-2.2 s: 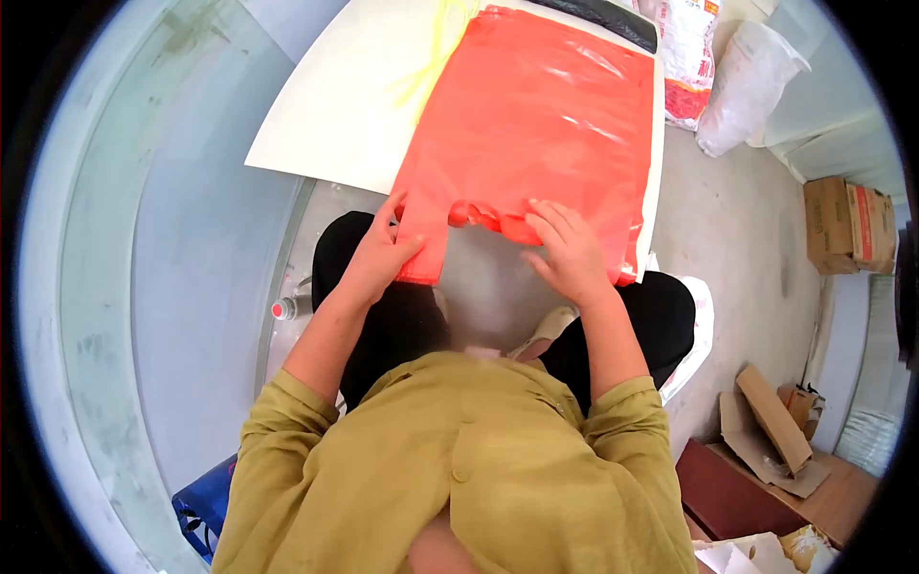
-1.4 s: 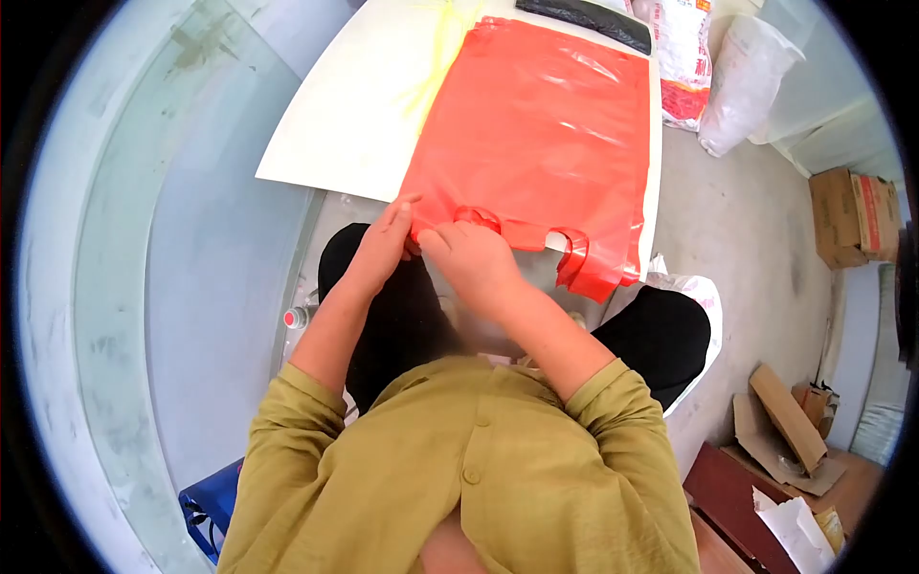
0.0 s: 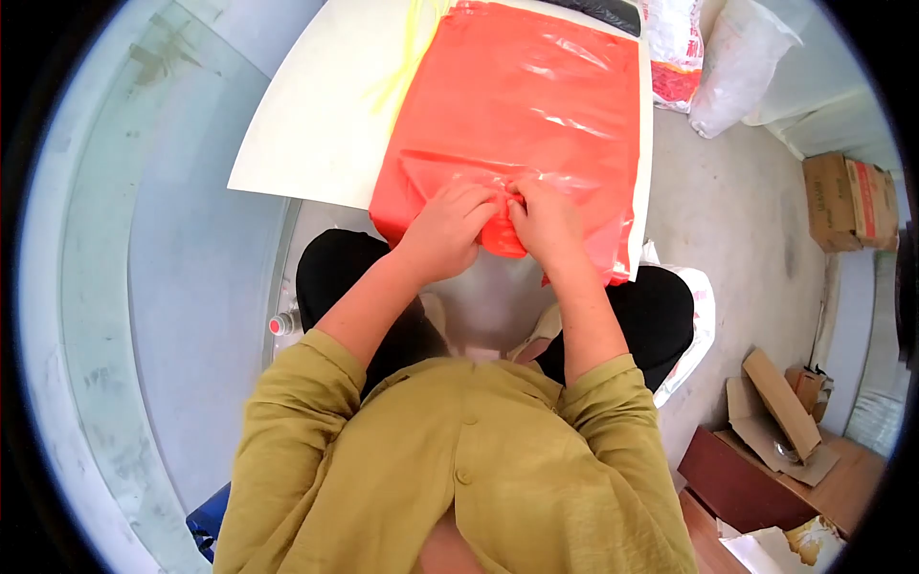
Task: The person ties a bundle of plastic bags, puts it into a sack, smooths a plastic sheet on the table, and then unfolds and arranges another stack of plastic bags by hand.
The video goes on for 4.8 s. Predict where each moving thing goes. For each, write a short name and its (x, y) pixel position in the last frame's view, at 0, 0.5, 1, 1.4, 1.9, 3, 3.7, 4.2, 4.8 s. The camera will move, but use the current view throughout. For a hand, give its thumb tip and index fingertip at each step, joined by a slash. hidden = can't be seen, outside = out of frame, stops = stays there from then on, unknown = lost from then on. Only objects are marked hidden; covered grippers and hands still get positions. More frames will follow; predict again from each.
stack of red plastic bags: (514, 122) (533, 133) (540, 139) (536, 127) (537, 128) (545, 132) (536, 122) (543, 115) (546, 115)
left hand: (475, 232)/(495, 208) (493, 240)/(500, 215) (482, 236)/(486, 200) (419, 179)/(387, 144) (418, 169)/(398, 137) (497, 173)/(505, 144) (549, 159)/(563, 127) (554, 102)/(559, 119) (555, 101)/(540, 97)
right hand: (516, 200)/(516, 187) (545, 255)/(543, 226) (573, 251)/(591, 218) (605, 217)/(645, 190) (601, 215)/(616, 190) (573, 182)/(574, 153) (605, 118)/(611, 94) (564, 151)/(562, 126) (569, 124)/(576, 101)

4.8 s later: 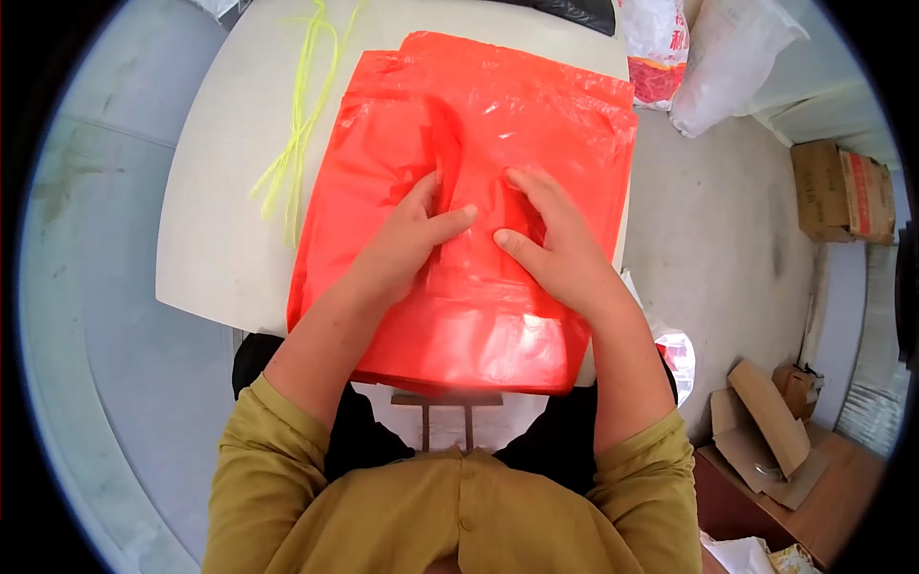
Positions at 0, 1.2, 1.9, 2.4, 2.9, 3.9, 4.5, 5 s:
left hand: (475, 204)/(462, 174) (455, 220)/(426, 156) (476, 247)/(454, 158) (468, 244)/(462, 163) (467, 243)/(467, 172) (474, 239)/(476, 199) (472, 239)/(469, 240) (467, 239)/(471, 234)
right hand: (501, 229)/(514, 179) (501, 238)/(523, 180) (499, 232)/(504, 194) (513, 226)/(509, 211) (621, 169)/(629, 168) (522, 221)/(517, 226) (521, 223)/(516, 223) (498, 233)/(505, 224)

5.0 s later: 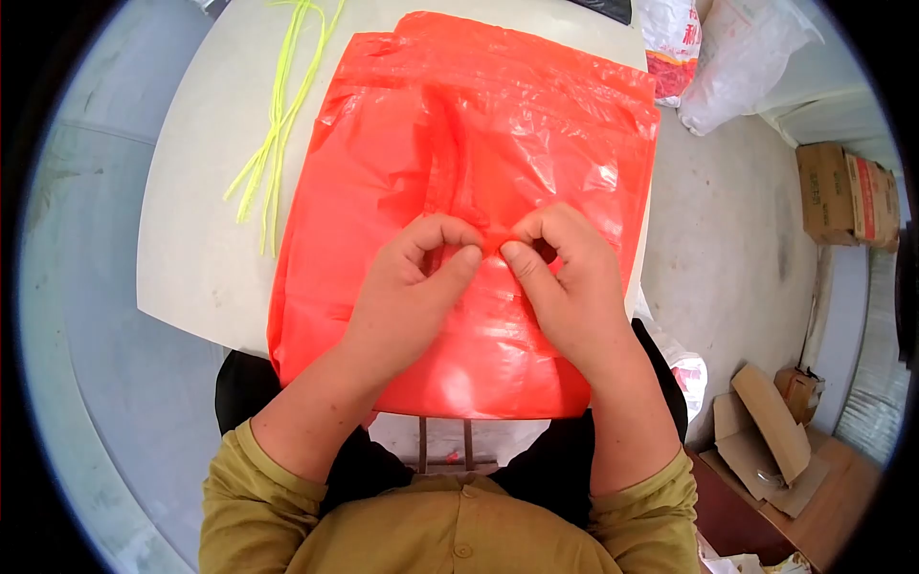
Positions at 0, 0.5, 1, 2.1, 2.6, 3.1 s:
left hand: (473, 257)/(478, 249) (471, 255)/(480, 204) (468, 254)/(470, 186) (468, 256)/(472, 186) (468, 264)/(471, 183) (469, 264)/(475, 191)
right hand: (511, 250)/(519, 238) (506, 252)/(521, 229) (545, 220)/(545, 219) (614, 200)/(621, 195) (521, 233)/(526, 234) (625, 189)/(643, 174)

